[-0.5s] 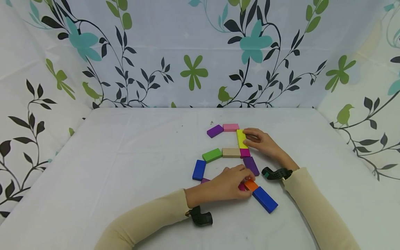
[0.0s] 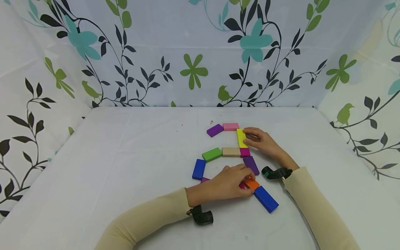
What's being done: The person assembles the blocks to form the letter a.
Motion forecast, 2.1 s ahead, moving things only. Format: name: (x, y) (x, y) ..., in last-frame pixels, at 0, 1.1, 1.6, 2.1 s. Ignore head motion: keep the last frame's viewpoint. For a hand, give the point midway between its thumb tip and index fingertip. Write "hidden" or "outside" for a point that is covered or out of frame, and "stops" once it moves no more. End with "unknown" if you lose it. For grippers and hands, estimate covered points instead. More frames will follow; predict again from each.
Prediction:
left hand: (249, 185) (226, 162) (216, 156) (213, 155)

